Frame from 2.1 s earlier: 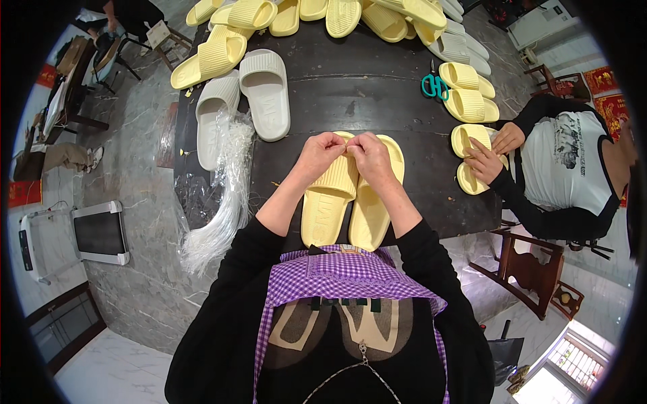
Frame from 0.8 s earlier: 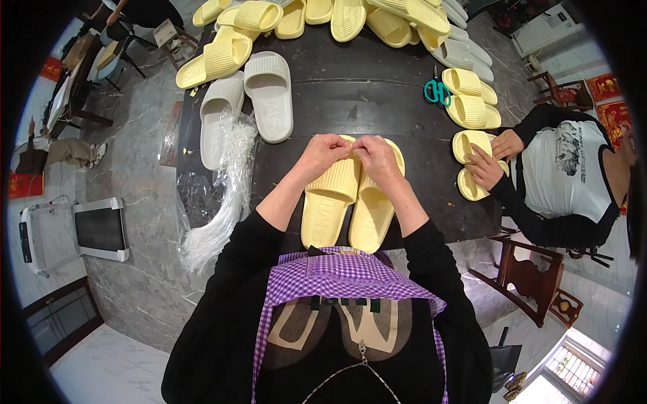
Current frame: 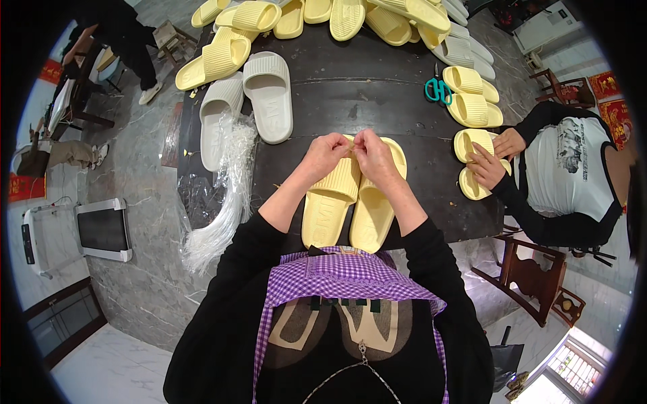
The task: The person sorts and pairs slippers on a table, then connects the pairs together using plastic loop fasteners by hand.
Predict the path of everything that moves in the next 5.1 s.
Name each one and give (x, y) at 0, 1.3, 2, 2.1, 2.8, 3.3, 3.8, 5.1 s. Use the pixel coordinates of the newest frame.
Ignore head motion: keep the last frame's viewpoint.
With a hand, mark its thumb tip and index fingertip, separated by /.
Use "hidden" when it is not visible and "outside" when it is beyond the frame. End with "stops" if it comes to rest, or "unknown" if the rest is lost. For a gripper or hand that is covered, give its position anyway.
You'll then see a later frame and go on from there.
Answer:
yellow slipper: (331, 194) (331, 194) (331, 194) (331, 194) (331, 194) (332, 193) (330, 190) (370, 62)
yellow slipper: (377, 197) (377, 197) (377, 197) (377, 197) (377, 197) (378, 197) (376, 196) (401, 64)
light gray slipper: (220, 119) (220, 119) (220, 119) (220, 119) (220, 119) (220, 119) (220, 119) (221, 105)
left hand: (347, 147)/(346, 148) (346, 147)/(348, 150) (348, 144)/(348, 146) (347, 144)/(348, 146) (349, 149)/(348, 151) (341, 148)/(343, 135) (263, 186)/(258, 172) (230, 85)/(233, 94)
right hand: (357, 148)/(359, 142) (357, 151)/(360, 152) (355, 149)/(357, 151) (355, 149)/(357, 151) (357, 148)/(357, 150) (362, 146)/(362, 141) (355, 153)/(357, 145) (300, 66)/(288, 51)

